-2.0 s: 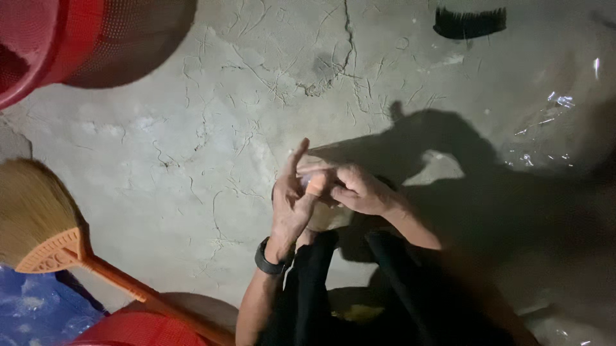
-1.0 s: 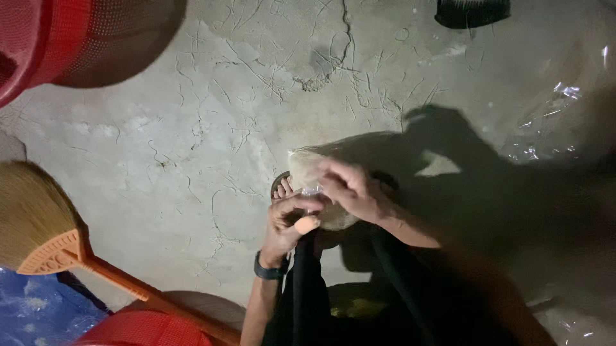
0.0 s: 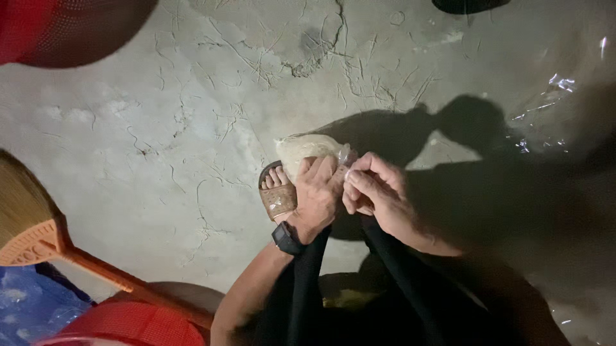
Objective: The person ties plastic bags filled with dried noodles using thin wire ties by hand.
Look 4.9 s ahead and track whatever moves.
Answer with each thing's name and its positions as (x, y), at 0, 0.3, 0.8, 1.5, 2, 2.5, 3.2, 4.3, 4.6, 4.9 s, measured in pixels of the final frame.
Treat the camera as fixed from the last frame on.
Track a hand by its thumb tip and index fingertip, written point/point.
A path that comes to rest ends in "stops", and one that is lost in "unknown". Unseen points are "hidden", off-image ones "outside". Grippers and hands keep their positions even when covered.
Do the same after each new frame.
clear plastic bag of dried noodles: (312, 163) (310, 162) (302, 165) (301, 158) (302, 158) (302, 154) (304, 156) (319, 176) (324, 188) (313, 178)
left hand: (349, 178)/(350, 175) (348, 181)/(336, 190) (339, 185)/(323, 190) (336, 189)/(326, 193) (336, 193)/(325, 195) (335, 196)/(326, 198) (331, 201)/(323, 207) (326, 238)/(319, 240) (336, 241)/(341, 239) (332, 236)/(332, 233)
right hand: (356, 178)/(351, 186) (352, 175)/(346, 178) (336, 191)/(320, 184) (345, 212)/(333, 226) (350, 197)/(353, 200) (334, 209)/(327, 195) (340, 209)/(330, 207) (343, 239)/(330, 229) (348, 220)/(354, 229) (348, 242)/(341, 258)

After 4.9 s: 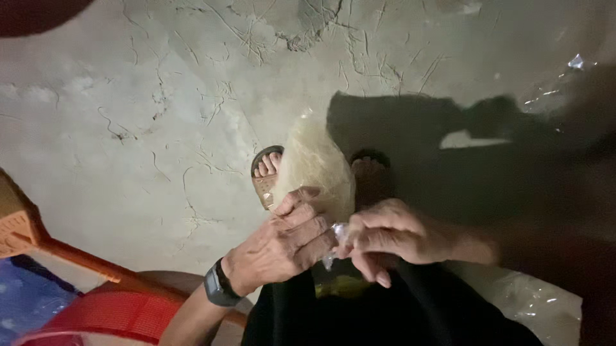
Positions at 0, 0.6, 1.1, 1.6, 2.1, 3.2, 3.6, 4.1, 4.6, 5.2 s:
clear plastic bag of dried noodles: (314, 175) (327, 183) (323, 181) (321, 174) (300, 141) (309, 154) (317, 147) (312, 144) (305, 147) (307, 151)
left hand: (336, 240)/(335, 236) (342, 262)/(342, 243) (341, 256)/(342, 245) (341, 233)/(331, 233) (325, 201)/(321, 203) (327, 210)/(324, 205) (327, 196)/(328, 190) (323, 195)/(336, 188) (323, 196)/(330, 192) (313, 208)/(313, 201)
right hand: (354, 247)/(345, 262) (338, 257)/(334, 222) (349, 242)/(352, 259) (348, 221)/(362, 238) (326, 199)/(332, 206) (324, 203)/(309, 178) (334, 176)/(338, 179) (328, 171)/(338, 179) (326, 180)/(330, 177) (324, 187)/(323, 188)

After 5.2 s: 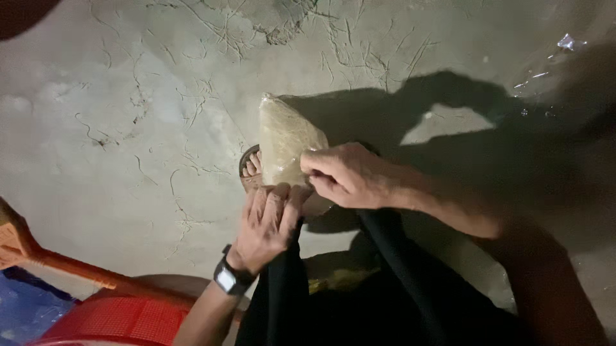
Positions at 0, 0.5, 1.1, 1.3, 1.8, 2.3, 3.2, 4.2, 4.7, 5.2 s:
clear plastic bag of dried noodles: (292, 146) (289, 146) (299, 145) (299, 157) (302, 152) (302, 141) (331, 190) (347, 175) (331, 167) (329, 172)
left hand: (300, 205)/(300, 198) (294, 206)/(291, 212) (298, 222)/(298, 217) (294, 226)/(294, 225) (308, 210)/(307, 205) (327, 213)/(328, 205) (331, 294)/(340, 291) (305, 183)/(308, 192) (290, 169)/(294, 180) (294, 193)/(299, 206)
right hand: (312, 182)/(310, 183) (309, 171)/(308, 175) (312, 183)/(316, 194) (311, 199)/(313, 206) (318, 187)/(316, 191) (319, 182)/(315, 186) (354, 267)/(376, 276) (299, 238)/(305, 240) (312, 201)/(325, 205) (316, 213)/(311, 221)

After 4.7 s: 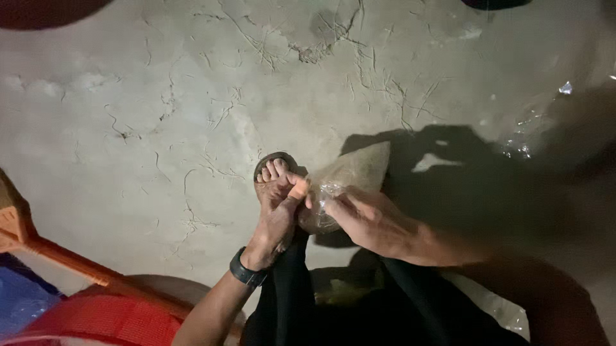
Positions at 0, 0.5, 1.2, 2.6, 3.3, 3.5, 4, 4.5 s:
clear plastic bag of dried noodles: (346, 181) (346, 185) (322, 166) (327, 165) (328, 160) (330, 162) (324, 164) (319, 163)
left hand: (306, 180)/(308, 190) (311, 202)/(313, 215) (309, 230)/(304, 234) (333, 242)/(326, 170) (330, 225)/(339, 221) (342, 213)/(339, 210) (336, 225)/(329, 222) (329, 233)/(333, 237)
right hand: (327, 211)/(339, 217) (332, 222)/(326, 230) (337, 219)/(326, 226) (318, 233)/(324, 232) (334, 206)/(328, 205) (342, 201)/(342, 203) (326, 212)/(310, 207) (337, 224)/(335, 226)

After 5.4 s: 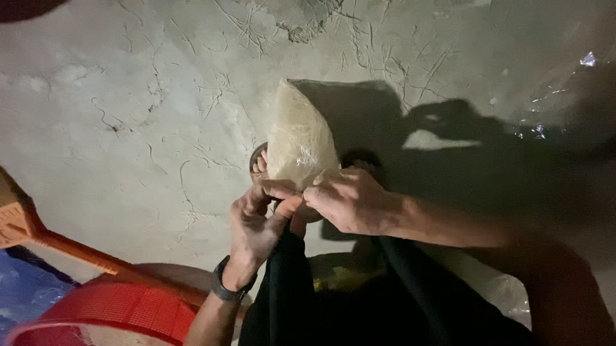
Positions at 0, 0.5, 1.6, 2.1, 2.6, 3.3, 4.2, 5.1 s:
clear plastic bag of dried noodles: (301, 142) (300, 144) (295, 139) (298, 141) (301, 143) (299, 141) (293, 134) (294, 132)
left hand: (307, 204)/(296, 199) (304, 213)/(301, 208) (299, 203)/(303, 194) (291, 220)/(309, 203) (306, 199)/(296, 194) (301, 206)/(296, 198) (300, 218)/(303, 204) (305, 223)/(309, 210)
right hand: (312, 199)/(309, 204) (307, 203)/(318, 207) (304, 185)/(306, 185) (315, 182)/(314, 188) (311, 191)/(309, 196) (316, 188)/(303, 186) (300, 186)/(297, 195) (301, 186)/(298, 195)

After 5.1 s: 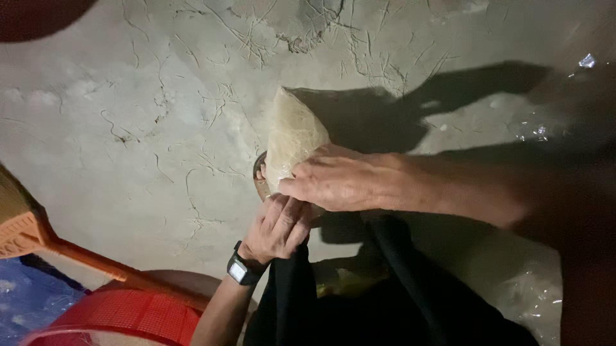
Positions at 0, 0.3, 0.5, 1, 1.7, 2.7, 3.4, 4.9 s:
clear plastic bag of dried noodles: (295, 139) (297, 140) (299, 139) (301, 138) (302, 137) (302, 142) (300, 171) hidden
clear plastic bag of dried noodles: (574, 82) (574, 82) (574, 82) (574, 82) (574, 82) (574, 82) (574, 82) (491, 86)
left hand: (307, 228)/(311, 215) (310, 215)/(312, 212) (308, 210)/(312, 206) (306, 201)/(306, 207) (320, 191)/(317, 198) (348, 203)/(315, 170) (289, 194)/(248, 138) unknown
right hand: (302, 192)/(300, 201) (306, 188)/(319, 193) (314, 182)/(324, 187) (316, 187)/(314, 183) (323, 152)/(316, 150) (317, 149)/(313, 146) (303, 189)/(278, 126) (508, 65)/(565, 25)

